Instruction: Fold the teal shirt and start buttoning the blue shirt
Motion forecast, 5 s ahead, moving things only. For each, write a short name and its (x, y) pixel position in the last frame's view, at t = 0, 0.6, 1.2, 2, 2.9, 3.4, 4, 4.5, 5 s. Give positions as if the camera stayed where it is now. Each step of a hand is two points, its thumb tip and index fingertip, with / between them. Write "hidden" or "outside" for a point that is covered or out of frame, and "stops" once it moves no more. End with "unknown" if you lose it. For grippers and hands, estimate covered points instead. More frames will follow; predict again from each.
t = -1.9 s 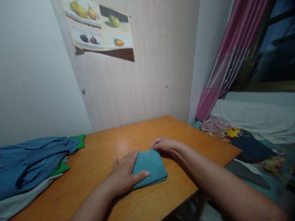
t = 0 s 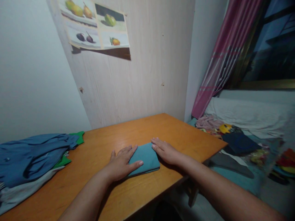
folded teal shirt: (142, 159) (143, 159) (142, 157) (143, 152) outside outside outside outside outside
right hand: (152, 147)/(150, 141) (155, 159)/(151, 148) (160, 170)/(162, 169) (157, 176)/(156, 178) unknown

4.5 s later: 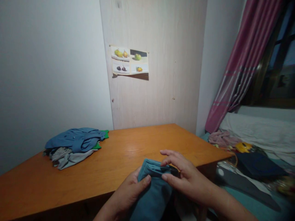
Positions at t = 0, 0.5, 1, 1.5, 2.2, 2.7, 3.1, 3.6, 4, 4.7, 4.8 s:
folded teal shirt: (152, 192) (153, 199) (157, 204) (159, 208) (160, 207) (167, 187) (167, 186) (164, 183) (164, 190) (160, 198) (160, 197)
left hand: (152, 177)/(157, 166) (160, 184)/(164, 174) (163, 191)/(169, 176) (165, 197)/(172, 181) (165, 192)/(169, 189) (143, 177)/(149, 176) (151, 186)/(147, 181) (147, 170)/(146, 163) (156, 178)/(151, 177) (164, 183)/(159, 183) (162, 181)/(158, 184)
right hand: (166, 178)/(163, 169) (161, 183)/(157, 179) (162, 180)/(162, 179) (165, 189)/(161, 184) (165, 185)/(163, 185) (178, 165)/(175, 165) (178, 165)/(176, 166) (176, 163)/(174, 166) (172, 168)/(170, 171) (166, 172)/(162, 175) (168, 169)/(163, 169)

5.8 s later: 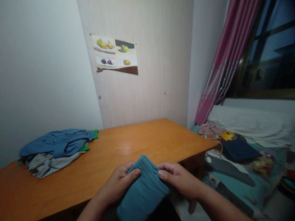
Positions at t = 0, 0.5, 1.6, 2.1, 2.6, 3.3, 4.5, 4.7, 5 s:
folded teal shirt: (143, 189) (143, 187) (140, 191) (143, 195) (158, 191) (149, 139) (149, 155) stops
left hand: (140, 172)/(144, 170) (139, 171)/(144, 168) (140, 177)/(142, 178) (146, 181)/(147, 182) (150, 190)/(146, 188) (141, 145)/(140, 143) (134, 149)/(134, 147) (136, 148)/(136, 147) (135, 152)/(137, 148)
right hand: (159, 176)/(154, 176) (157, 187)/(153, 171) (161, 170)/(160, 169) (154, 189)/(150, 173) (164, 173)/(161, 172) (161, 142)/(157, 139) (143, 147)/(146, 141) stops

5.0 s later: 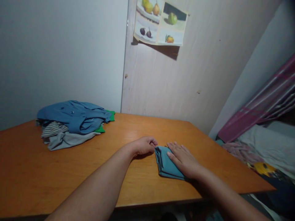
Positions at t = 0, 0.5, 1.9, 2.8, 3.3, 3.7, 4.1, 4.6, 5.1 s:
folded teal shirt: (171, 163) (171, 163) (173, 162) (174, 161) (179, 161) (179, 161) (174, 162) stops
left hand: (155, 153)/(157, 148) (157, 153)/(159, 151) (156, 147)/(157, 150) (162, 149)/(166, 150) (170, 164)/(177, 163) (170, 166)/(176, 162) (170, 170)/(178, 162) (166, 140)/(167, 145) (152, 123)/(159, 127)
right hand: (168, 155)/(167, 145) (169, 157)/(167, 146) (169, 162)/(161, 155) (176, 165)/(169, 153) (203, 161)/(197, 158) (194, 154)/(187, 147) (173, 155)/(174, 148) (172, 155)/(173, 145) (164, 149)/(159, 143)

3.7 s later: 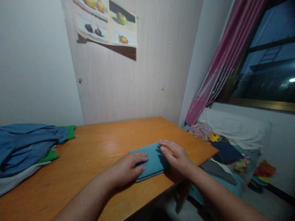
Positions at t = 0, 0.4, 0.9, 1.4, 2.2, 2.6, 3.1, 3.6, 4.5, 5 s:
left hand: (145, 169)/(151, 161) (145, 173)/(153, 160) (136, 144)/(140, 148) (118, 131)/(129, 132) (115, 130)/(132, 131) (115, 130)/(133, 132) (117, 130)/(134, 134) (118, 131)/(132, 136) (131, 152)/(131, 151) (136, 148)/(137, 149)
right hand: (163, 149)/(157, 144) (148, 156)/(149, 147) (146, 156)/(147, 145) (136, 154)/(131, 149) (135, 154)/(134, 159) (135, 154)/(133, 157) (135, 153)/(137, 159) (141, 144)/(143, 152) (144, 175)/(145, 174) (143, 165)/(148, 171)

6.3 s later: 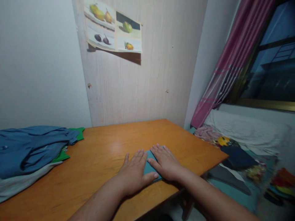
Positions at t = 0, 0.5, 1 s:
folded teal shirt: (150, 166) (150, 168) (156, 163)
left hand: (156, 175)/(150, 155) (144, 155)/(146, 156) (145, 160)/(146, 156)
right hand: (148, 160)/(150, 149) (149, 161)/(149, 149) (150, 192)/(144, 168)

